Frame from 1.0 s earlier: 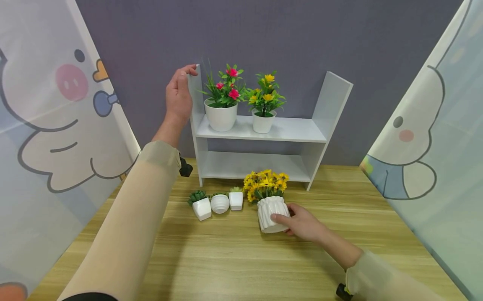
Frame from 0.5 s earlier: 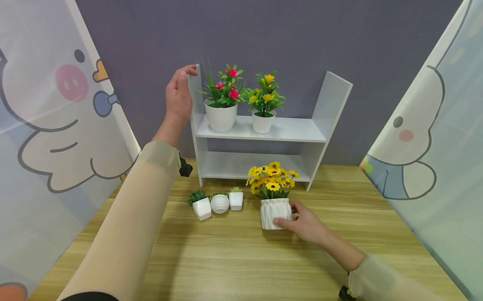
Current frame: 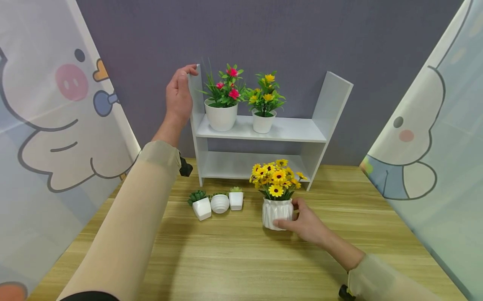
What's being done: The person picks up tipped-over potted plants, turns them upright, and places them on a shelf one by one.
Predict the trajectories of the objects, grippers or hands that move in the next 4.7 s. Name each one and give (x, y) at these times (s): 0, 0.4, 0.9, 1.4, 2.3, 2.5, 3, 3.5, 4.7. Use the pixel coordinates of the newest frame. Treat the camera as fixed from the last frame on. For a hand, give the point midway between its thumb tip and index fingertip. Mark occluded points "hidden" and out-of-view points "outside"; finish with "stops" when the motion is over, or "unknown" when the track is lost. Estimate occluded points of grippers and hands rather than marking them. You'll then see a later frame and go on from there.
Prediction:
yellow sunflowers in white ribbed pot: (278, 196) (278, 195) (276, 195) (277, 195) (276, 195) (276, 195) (276, 196) (275, 196) (292, 173)
right hand: (283, 217) (284, 215) (283, 212) (281, 213) (277, 212) (278, 215) (280, 214) (279, 212) (293, 192)

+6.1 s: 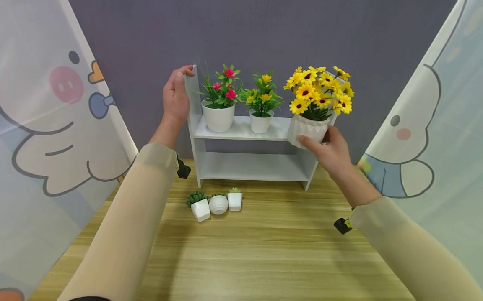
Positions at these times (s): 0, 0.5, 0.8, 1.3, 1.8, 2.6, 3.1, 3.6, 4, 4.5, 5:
yellow sunflowers in white ribbed pot: (314, 110) (308, 106) (305, 104) (301, 103) stops
right hand: (312, 130) (306, 125) (304, 123) (302, 122) (300, 121) (301, 119) (301, 118) (306, 124) (305, 144) (289, 180) (271, 202)

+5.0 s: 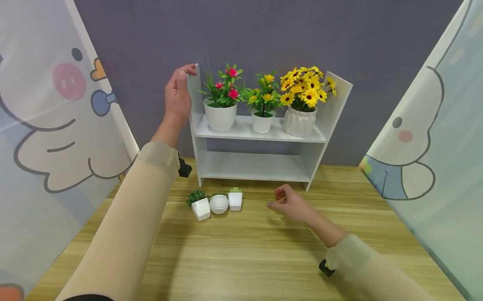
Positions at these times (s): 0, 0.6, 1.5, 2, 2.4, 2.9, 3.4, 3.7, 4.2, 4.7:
light green succulent in square white pot: (235, 199) (235, 199) (235, 198) (239, 196) (240, 196) (241, 197) (243, 197) (245, 198) (247, 199) (249, 199)
right hand: (272, 202) (246, 210) (237, 204) (242, 202) (238, 199) (241, 200) (245, 202) (248, 203) (251, 206) (251, 206)

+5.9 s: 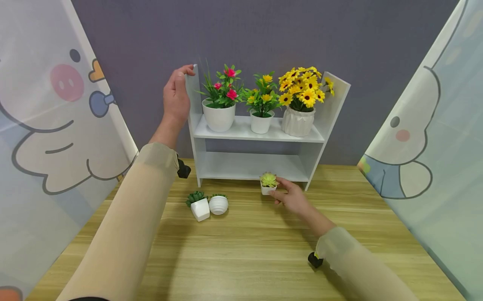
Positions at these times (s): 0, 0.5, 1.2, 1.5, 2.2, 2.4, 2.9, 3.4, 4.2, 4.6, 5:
light green succulent in square white pot: (269, 184) (288, 174) (297, 171) stops
right hand: (272, 186) (294, 177) (302, 173) (302, 173) (302, 173) (302, 173) (304, 176) (301, 188) (267, 207) (250, 209) (230, 211)

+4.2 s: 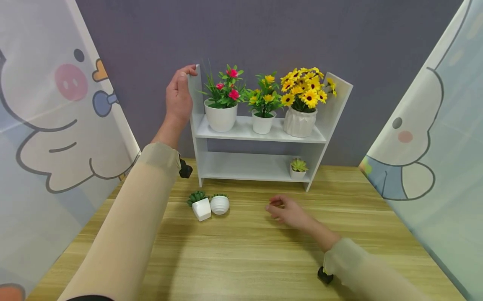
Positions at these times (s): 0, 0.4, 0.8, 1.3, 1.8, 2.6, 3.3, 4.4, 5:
green succulent in round white pot: (220, 204) (220, 204) (220, 204) (220, 204) (220, 204) (221, 203) (225, 202) (226, 204) (231, 199)
right hand: (268, 207) (251, 209) (231, 211) (222, 208) (219, 208) (221, 210) (225, 212) (224, 211) (230, 205)

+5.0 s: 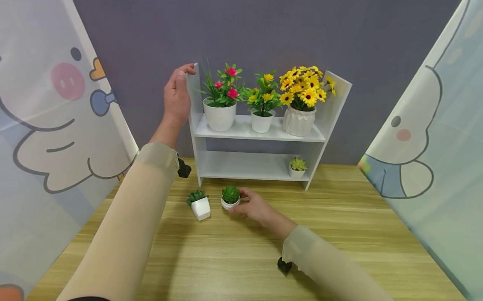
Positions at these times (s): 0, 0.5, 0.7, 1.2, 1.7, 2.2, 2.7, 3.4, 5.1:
green succulent in round white pot: (230, 198) (245, 179) (250, 174) (257, 168) stops
right hand: (230, 204) (246, 185) (252, 178) (260, 171) (259, 170) (257, 171) (260, 172) (268, 184) (204, 212)

